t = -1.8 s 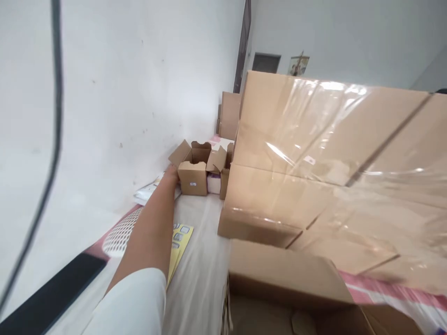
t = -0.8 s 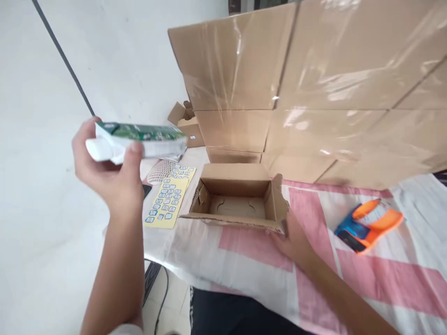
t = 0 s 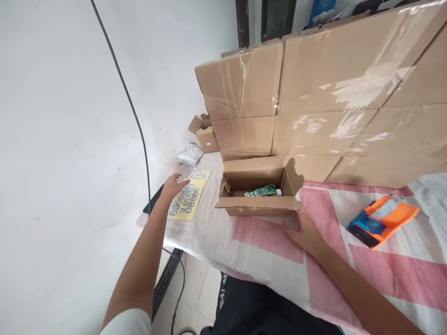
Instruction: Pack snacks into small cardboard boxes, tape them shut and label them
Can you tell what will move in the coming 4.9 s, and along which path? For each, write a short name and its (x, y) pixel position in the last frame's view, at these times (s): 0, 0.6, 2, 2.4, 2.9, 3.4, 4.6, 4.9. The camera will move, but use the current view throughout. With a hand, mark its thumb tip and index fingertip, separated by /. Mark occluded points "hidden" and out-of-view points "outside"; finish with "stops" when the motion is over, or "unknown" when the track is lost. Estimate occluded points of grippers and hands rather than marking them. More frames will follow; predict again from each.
brown cardboard box: (258, 189) (260, 190) (252, 196) (252, 193) (249, 198) (257, 199) (251, 198) (251, 198)
orange and blue tape dispenser: (381, 221) (381, 221) (381, 221) (381, 221) (381, 221) (375, 229) (361, 249) (397, 229)
left hand: (193, 180)/(185, 176) (191, 184)/(189, 184) (220, 186)/(219, 172) (227, 184)/(215, 169) (236, 196)/(238, 187) (266, 208)/(259, 191) (353, 287)/(329, 272) (342, 284)/(322, 276)
right hand: (283, 219)/(286, 201) (285, 217)/(287, 199) (286, 223)/(283, 201) (280, 210)/(279, 206) (446, 235)/(433, 226) (396, 234)/(392, 247) (393, 242)/(386, 257) (420, 229)/(396, 237)

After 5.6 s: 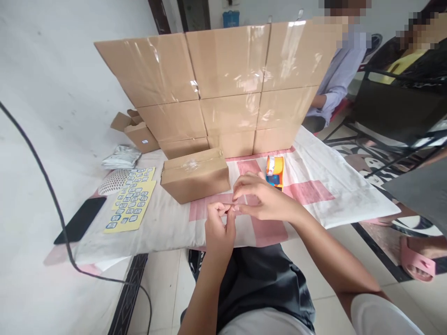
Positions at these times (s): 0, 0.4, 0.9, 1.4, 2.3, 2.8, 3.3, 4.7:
yellow sticker sheet: (130, 207) (130, 207) (130, 207) (138, 205) (159, 246) (155, 250) (128, 202) (125, 207)
small blue-edged label: hidden hidden hidden hidden (132, 219) (143, 229) (102, 243) hidden
strip of clear tape: (231, 207) (203, 173) (193, 162) stops
left hand: (233, 208)/(225, 210) (197, 196)/(186, 193) (214, 185)/(211, 170) (141, 195)/(123, 196) (154, 233)/(140, 222) (139, 230)/(150, 223) (95, 250)/(101, 240) (172, 169)/(157, 160)
right hand: (235, 207)/(234, 206) (208, 150)/(211, 157) (210, 152)/(207, 134) (248, 183)/(251, 182) (148, 230)/(156, 232) (152, 228)/(157, 236) (134, 184)/(137, 177) (225, 172)/(225, 173)

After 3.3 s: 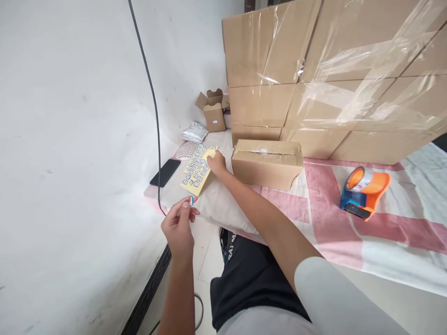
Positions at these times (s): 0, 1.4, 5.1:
left hand: (188, 203)/(188, 197) (240, 154)/(228, 142) (244, 164)/(256, 169)
right hand: (206, 159)/(208, 153) (296, 173)/(295, 173) unknown

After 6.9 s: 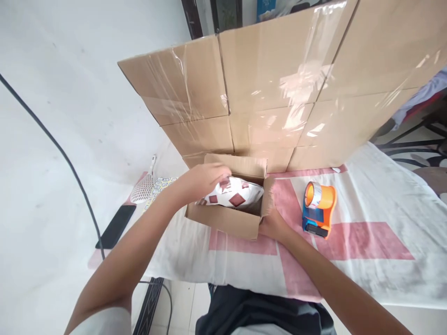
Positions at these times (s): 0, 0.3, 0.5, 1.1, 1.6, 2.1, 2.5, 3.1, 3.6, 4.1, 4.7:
orange and blue tape dispenser: (318, 208) (318, 208) (318, 208) (318, 208) (318, 208) (314, 209) (329, 224) (384, 234) (367, 210) (337, 206) (337, 206)
brown cardboard box: (229, 200) (232, 193) (230, 193) (226, 212) (230, 217) (234, 203) (235, 206) (235, 206) (235, 206) (235, 206) (243, 210)
white snack bag with red squares: (232, 194) (242, 185) (232, 199) (232, 199) (232, 199) hidden hidden hidden hidden hidden hidden
strip of clear tape: hidden hidden hidden hidden hidden hidden hidden hidden (351, 276) (336, 286) (247, 200)
left hand: (222, 174)/(226, 183) (227, 172)/(235, 176) (217, 179)/(221, 175) (186, 169)/(200, 169) (203, 250)/(197, 222) (213, 198)/(212, 184) (289, 244)/(285, 230) (385, 304)/(362, 283) (359, 285)/(330, 272) (333, 289)/(309, 276) (256, 226)/(246, 190)
right hand: (246, 227)/(263, 183) (247, 225)/(265, 183) (248, 225)/(267, 183) (264, 206)/(253, 182) (261, 203)/(244, 202) (322, 205)/(320, 208) (349, 230)/(348, 243) (421, 251)/(418, 264) (410, 218)/(383, 220) (349, 285)/(351, 293) (254, 195)/(257, 202)

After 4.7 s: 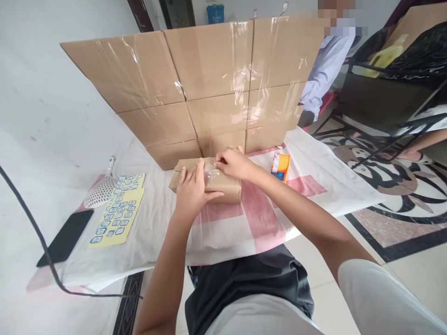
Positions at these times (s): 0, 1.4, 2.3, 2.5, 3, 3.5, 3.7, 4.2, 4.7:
yellow sticker sheet: (115, 220) (143, 259) (163, 246) (156, 232) (147, 230) (143, 245) (140, 247) (139, 244) (135, 231)
small blue-edged label: hidden hidden hidden (128, 229) (190, 217) (175, 208) (175, 204) (177, 203) (204, 238)
left hand: (222, 191)/(209, 162) (111, 277)/(108, 267) (125, 242)/(125, 238) (127, 241)/(127, 235) (134, 232)/(133, 224) (135, 231)/(128, 237) (132, 225)/(121, 218) (126, 229)/(125, 226) (154, 239)/(153, 234)
right hand: (216, 164)/(219, 170) (138, 221)/(144, 223) (155, 223)/(167, 227) (156, 206)/(156, 206) (160, 206)/(157, 200) (141, 219)/(141, 218) (135, 221)/(137, 225) (133, 222)/(135, 228) (148, 229)/(153, 233)

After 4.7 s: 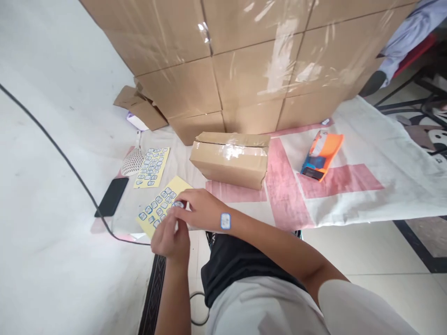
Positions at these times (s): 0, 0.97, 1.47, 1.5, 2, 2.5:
yellow sticker sheet: (161, 207) (204, 141) stops
brown cardboard box: (230, 159) (227, 159) (245, 147) (246, 147) (236, 150) (229, 144)
small blue-edged label: (226, 221) (305, 190) (322, 188) (323, 189) (318, 189) (288, 200)
left hand: (178, 214)/(177, 210) (204, 151)/(190, 137) (251, 187)/(252, 182) (256, 190)/(259, 185) (244, 182)/(244, 186) (219, 160)/(208, 143)
right hand: (172, 206)/(177, 209) (267, 171)/(255, 175) (267, 175)/(272, 186) (267, 175)/(274, 189) (267, 173)/(264, 178) (248, 179)/(248, 183)

